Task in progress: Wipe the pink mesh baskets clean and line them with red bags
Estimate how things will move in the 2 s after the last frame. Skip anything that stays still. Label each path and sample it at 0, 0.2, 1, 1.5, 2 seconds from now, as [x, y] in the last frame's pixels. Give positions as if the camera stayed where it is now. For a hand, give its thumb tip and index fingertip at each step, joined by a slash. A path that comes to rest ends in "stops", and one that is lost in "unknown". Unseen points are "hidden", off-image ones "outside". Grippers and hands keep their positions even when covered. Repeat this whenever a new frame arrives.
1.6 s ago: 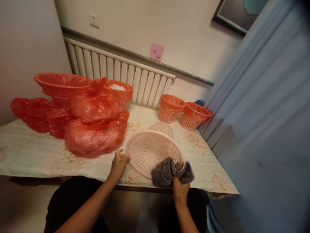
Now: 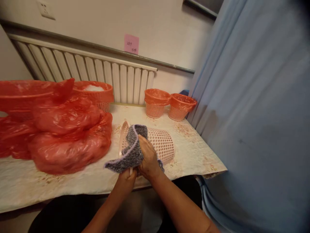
unlined pink mesh basket: [149, 144] [148, 146] [149, 149] [146, 154] [142, 155]
gray cleaning cloth: [131, 153] [141, 145] [134, 152] [173, 157] [179, 164]
left hand: [137, 167]/[140, 164] [139, 167]/[141, 165] [132, 173]/[136, 169] [135, 176]/[136, 166] [125, 155]/[122, 155]
right hand: [137, 153]/[135, 138] [148, 146]/[143, 136] [141, 151]/[134, 145] [176, 143]/[176, 138] [186, 151]/[186, 150]

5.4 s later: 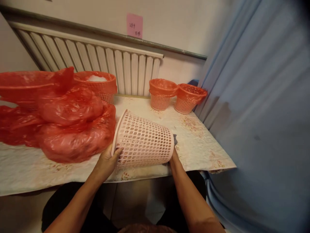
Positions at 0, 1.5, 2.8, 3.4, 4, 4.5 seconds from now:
gray cleaning cloth: [175, 139] hidden [162, 141] [177, 133] [160, 133] [143, 136]
left hand: [123, 147]/[121, 149] [124, 150]/[124, 151] [125, 153]/[129, 149] [127, 146]/[128, 146] [128, 150]/[130, 150] [131, 156]/[132, 149]

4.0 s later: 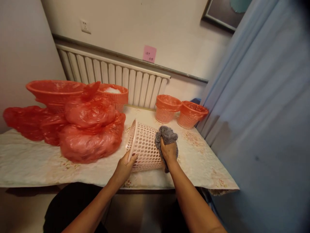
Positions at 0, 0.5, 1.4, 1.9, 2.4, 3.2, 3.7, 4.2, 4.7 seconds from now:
gray cleaning cloth: [166, 142] [152, 143] [170, 146] [180, 149] [139, 150] [164, 148] [163, 145] [143, 153] [173, 153]
left hand: [137, 155]/[138, 155] [139, 160]/[140, 155] [140, 168]/[141, 160] [141, 166]/[142, 169] unknown
right hand: [162, 137]/[161, 134] [147, 141]/[146, 139] [168, 146]/[170, 142] [179, 144]/[177, 144] [135, 152]/[134, 143] [166, 147]/[164, 142] [165, 145]/[162, 142] [144, 155]/[141, 146] [174, 153]/[174, 150]

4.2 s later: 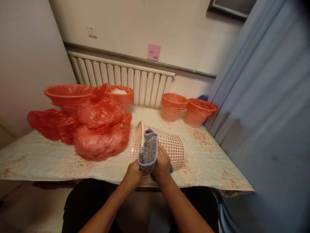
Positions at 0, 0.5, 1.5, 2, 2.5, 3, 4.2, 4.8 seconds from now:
unlined pink mesh basket: [156, 147] [156, 148] [154, 148] [153, 148] [157, 146] [156, 145] [152, 138] [151, 143]
gray cleaning cloth: [150, 151] [181, 151] [179, 151] [178, 149] [146, 158] [179, 146] [173, 138] [161, 142]
left hand: [148, 165]/[150, 159] [148, 164]/[149, 159] [147, 164]/[148, 160] [144, 172]/[147, 165] [145, 166]/[145, 165] [147, 163]/[147, 159] [150, 154]/[151, 150] [152, 163]/[155, 159]
right hand: [151, 154]/[148, 145] [181, 152]/[181, 149] [180, 152]/[181, 145] [179, 149]/[179, 143] [143, 163]/[140, 154] [179, 149]/[178, 145] [174, 140]/[173, 134] [158, 145]/[158, 137]

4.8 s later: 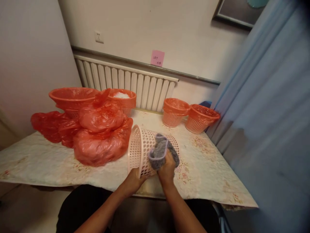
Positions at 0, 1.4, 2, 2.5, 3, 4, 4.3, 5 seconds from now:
unlined pink mesh basket: [152, 151] hidden [156, 153] [153, 154] [158, 155] [160, 160] [159, 157] [157, 157]
gray cleaning cloth: [162, 152] [150, 157] [180, 153] [174, 152] [155, 156] [158, 162] [160, 158] [186, 154]
right hand: [158, 155]/[158, 147] [144, 162]/[142, 150] [181, 156]/[179, 151] [173, 155]/[171, 148] [152, 161]/[148, 151] [149, 163]/[147, 151] [155, 159]/[151, 150] [186, 157]/[184, 154]

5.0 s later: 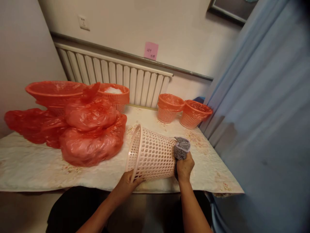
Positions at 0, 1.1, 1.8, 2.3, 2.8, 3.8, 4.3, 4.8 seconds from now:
gray cleaning cloth: [181, 150] [166, 150] [172, 149] [153, 156] [179, 151] [175, 146] [171, 149] [151, 156]
left hand: [145, 177]/[148, 171] [144, 168]/[145, 163] [142, 177]/[144, 175] [141, 174]/[141, 171] [141, 173]/[142, 169] [141, 171]/[142, 165] [139, 177]/[142, 174] [141, 174]/[140, 172]
right hand: [181, 153]/[179, 150] [162, 152]/[160, 145] [171, 151]/[169, 146] [148, 160]/[144, 151] [179, 155]/[177, 152] [174, 150]/[172, 145] [168, 151]/[167, 147] [149, 161]/[146, 151]

